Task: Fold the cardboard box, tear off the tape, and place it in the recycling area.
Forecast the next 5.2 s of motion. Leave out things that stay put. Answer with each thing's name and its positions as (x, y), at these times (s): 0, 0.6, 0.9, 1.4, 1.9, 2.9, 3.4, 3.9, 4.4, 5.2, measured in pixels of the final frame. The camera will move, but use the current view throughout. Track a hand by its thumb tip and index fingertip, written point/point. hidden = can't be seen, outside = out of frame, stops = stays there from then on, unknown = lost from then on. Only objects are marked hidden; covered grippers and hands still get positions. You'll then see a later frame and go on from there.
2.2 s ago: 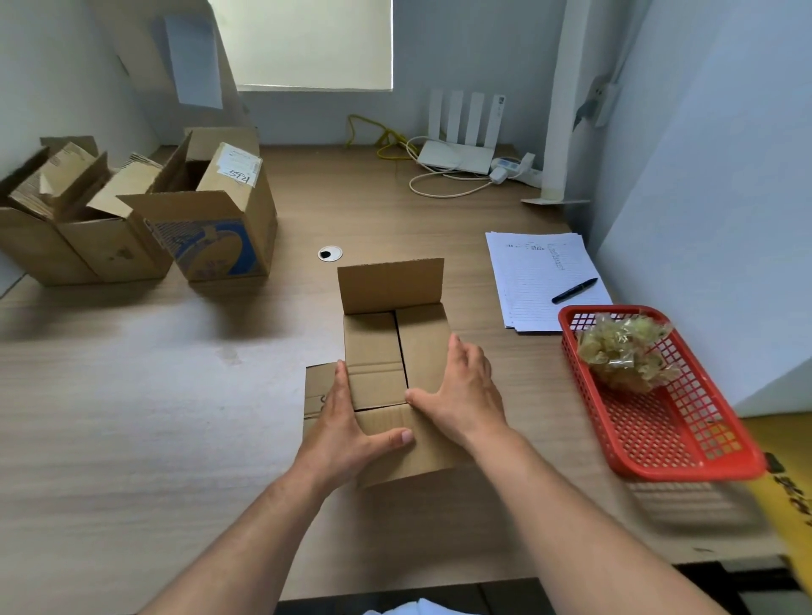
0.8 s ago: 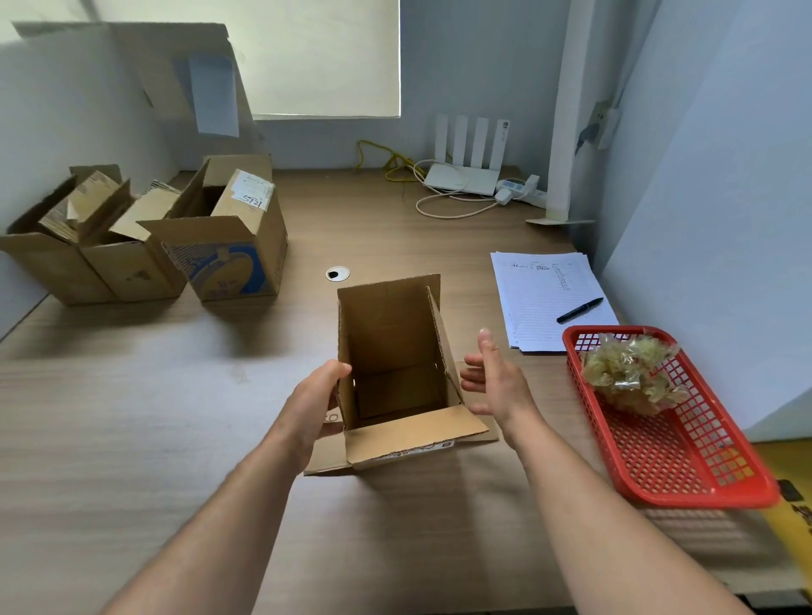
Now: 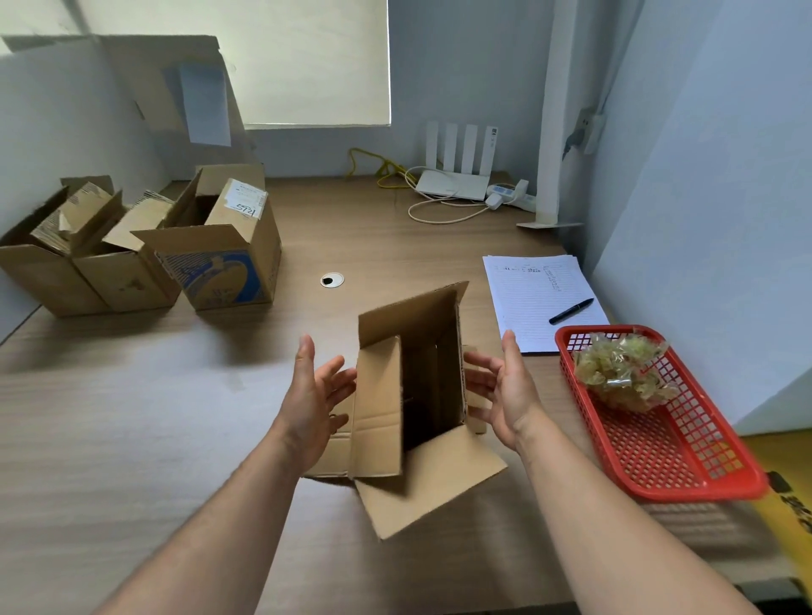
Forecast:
small cardboard box marked 36: (406, 406) (408, 403) (396, 428) (388, 458) (402, 461) (399, 460) (400, 458) (393, 475) (415, 485) outside
left hand: (307, 336)/(349, 355) (329, 330)/(378, 355) (378, 327)/(418, 346) (429, 495)/(425, 449) (381, 494)/(395, 453) (383, 439)/(353, 428) (379, 445)/(342, 403) (340, 490)/(283, 485) (347, 512)/(313, 445) outside
right hand: (506, 333)/(457, 356) (483, 338)/(436, 364) (472, 328)/(413, 349) (489, 412)/(462, 421) (506, 487)/(509, 500) (397, 444)/(412, 415) (421, 421)/(423, 395) (456, 481)/(511, 466) (498, 528)/(551, 474) unknown

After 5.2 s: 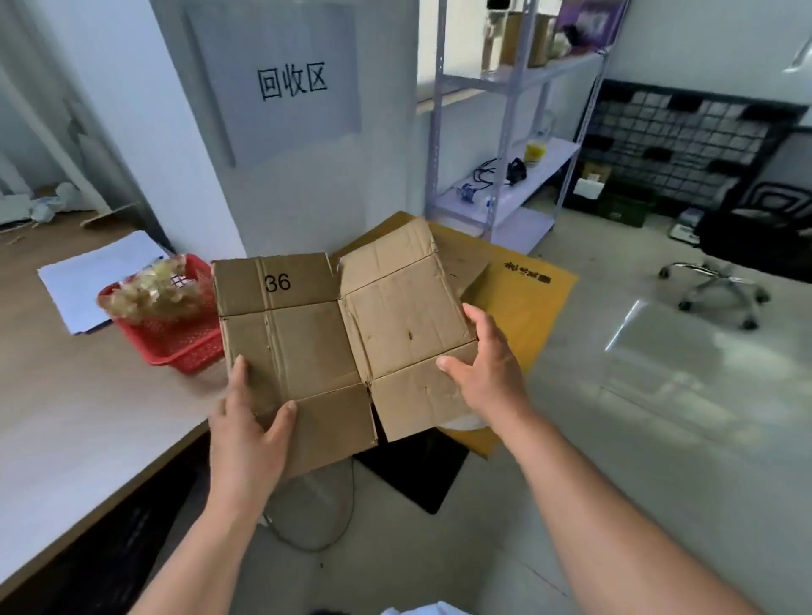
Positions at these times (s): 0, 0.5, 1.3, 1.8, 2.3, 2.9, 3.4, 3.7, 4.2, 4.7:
small cardboard box marked 36: (353, 345) (448, 312) (398, 277) (398, 309) (401, 308) (397, 309) (394, 296) (394, 296) (394, 296) hidden
left hand: (294, 397)/(237, 350) (426, 334)/(382, 295) (392, 281)/(349, 262) (411, 307)/(374, 306) (438, 282)/(405, 278) (432, 292)/(401, 285) (413, 292)/(378, 281) (364, 364)/(324, 367) outside outside
right hand: (439, 355)/(464, 301) (545, 312)/(566, 272) (458, 241)/(458, 215) (457, 262)/(450, 244) (431, 282)/(413, 266) (429, 281)/(411, 267) (416, 289)/(402, 279) (369, 343)/(359, 340) (180, 589)/(200, 574) outside

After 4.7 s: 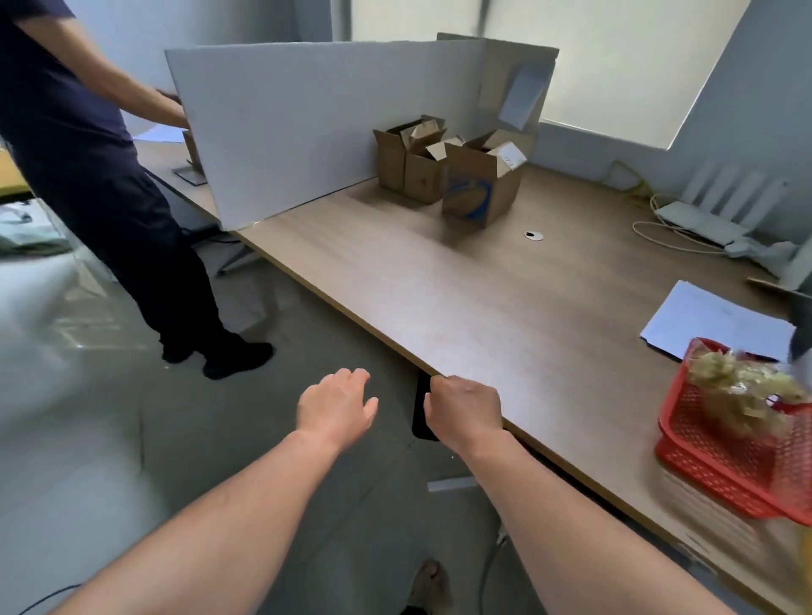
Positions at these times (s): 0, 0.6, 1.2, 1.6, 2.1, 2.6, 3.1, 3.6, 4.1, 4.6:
cardboard box with blue OSM print: (482, 179) (482, 179) (482, 179) (482, 179) (474, 182) (470, 227) (481, 260) (478, 247) (481, 224) (460, 221)
left hand: (376, 388)/(364, 367) (414, 270)/(406, 258) (419, 181)/(419, 162) (441, 158)/(444, 137) (462, 158)/(459, 162) (452, 130)/(455, 134) (422, 145)/(425, 170) (441, 167)/(447, 193) (429, 127)/(445, 162) (410, 128)/(426, 164)
right hand: (436, 389)/(439, 400) (462, 266)/(463, 272) (445, 197)/(448, 205) (455, 176)/(462, 183) (472, 157)/(471, 182) (533, 200)/(527, 205) (559, 174)/(531, 204) (528, 199)/(513, 211) (556, 168)/(523, 193) (504, 183)/(495, 195)

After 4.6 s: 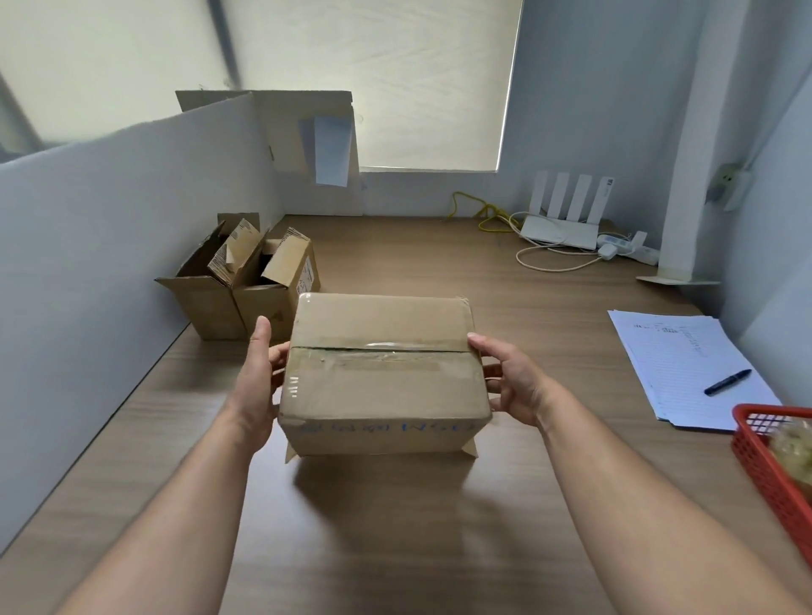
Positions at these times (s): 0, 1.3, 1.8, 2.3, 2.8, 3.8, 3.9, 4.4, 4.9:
cardboard box with blue OSM print: (384, 374) (344, 421) (351, 416) (344, 402) (356, 391) (357, 390) (349, 395) stops
strip of clear packing tape: (383, 349) (412, 376) (409, 374) (404, 348) (421, 334) (429, 327) (428, 339) (427, 344) (410, 348)
left hand: (269, 316)/(315, 345) (392, 367)/(386, 336) (405, 419)/(394, 341) (393, 415)/(388, 335) (407, 332)/(385, 299) (406, 371)/(389, 315) (392, 398)/(387, 329) (386, 417)/(385, 339) (394, 382)/(373, 324)
right hand: (466, 336)/(458, 355) (421, 327)/(403, 327) (420, 337)/(421, 334) (421, 319)/(422, 315) (434, 336)/(434, 342) (452, 311)/(457, 320) (451, 318)/(453, 329) (456, 313)/(449, 316) (413, 340)/(419, 345)

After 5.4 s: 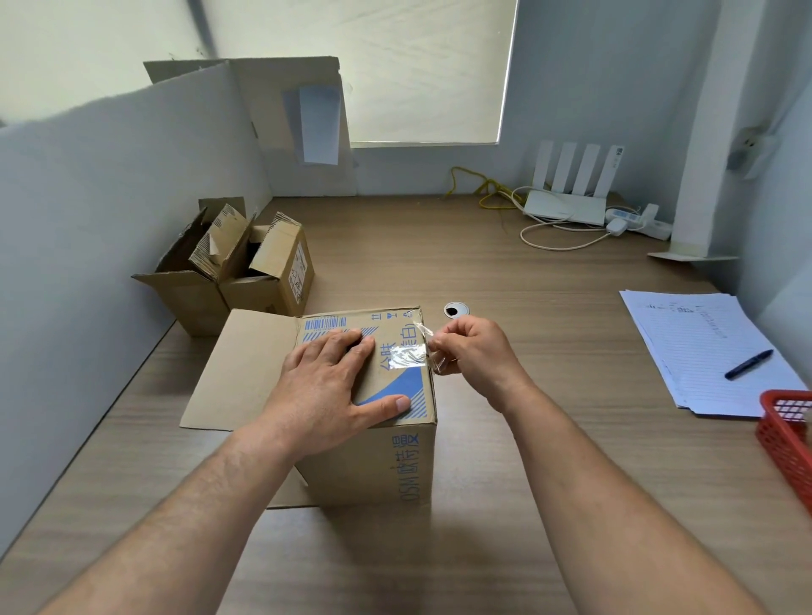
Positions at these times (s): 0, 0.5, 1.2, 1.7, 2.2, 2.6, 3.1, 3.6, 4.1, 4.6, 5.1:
cardboard box with blue OSM print: (351, 403) (344, 410) (339, 503) (332, 499) (334, 461) (333, 441) (336, 447) (336, 446) (336, 448) (336, 445) (336, 433)
strip of clear packing tape: (425, 349) (428, 349) (450, 438) (450, 438) (442, 399) (440, 386) (441, 389) (439, 389) (437, 392) (432, 377) (428, 363)
left hand: (407, 401)/(375, 325) (409, 415)/(369, 354) (433, 532)/(359, 380) (437, 517)/(361, 373) (425, 474)/(359, 322) (416, 457)/(362, 315) (418, 470)/(366, 320) (419, 465)/(363, 319) (417, 463)/(358, 319) (416, 459)/(356, 319) (413, 425)/(351, 312)
right hand: (437, 338)/(436, 345) (419, 329)/(420, 306) (445, 366)/(427, 355) (420, 369)/(405, 375) (393, 342)/(406, 333) (424, 329)/(437, 343) (412, 327)/(424, 332) (414, 322)/(433, 345) (433, 327)/(440, 349) (439, 344)/(437, 353) (431, 327)/(432, 335)

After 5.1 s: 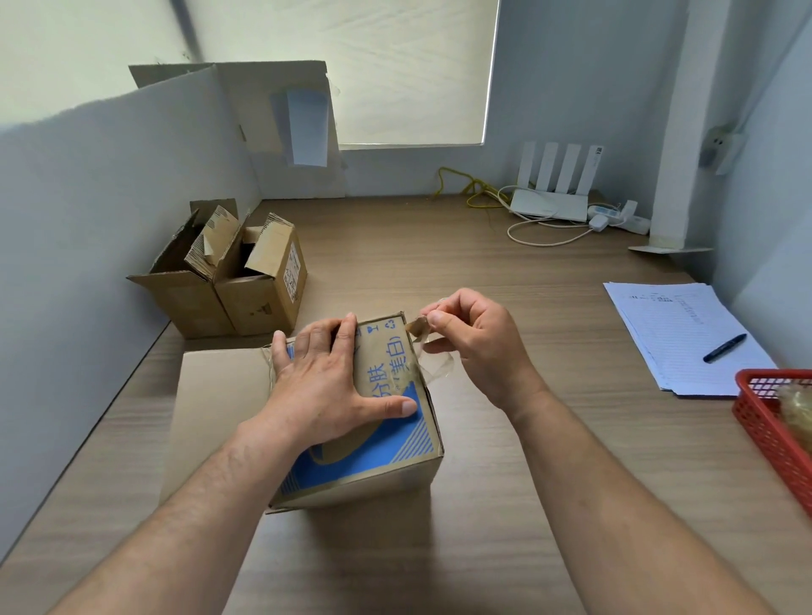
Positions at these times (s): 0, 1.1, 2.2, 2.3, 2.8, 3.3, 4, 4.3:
strip of clear packing tape: (429, 346) (411, 347) (383, 351) (383, 351) (385, 355) (384, 354) (425, 342) (421, 341)
left hand: (417, 403)/(351, 304) (400, 410)/(361, 325) stops
right hand: (430, 314)/(431, 321) (422, 328)/(421, 338) (375, 352)/(394, 342) (372, 357)/(394, 345) (374, 349)/(394, 340) (373, 340)/(376, 336) (420, 301)/(425, 320) (423, 334)/(420, 340)

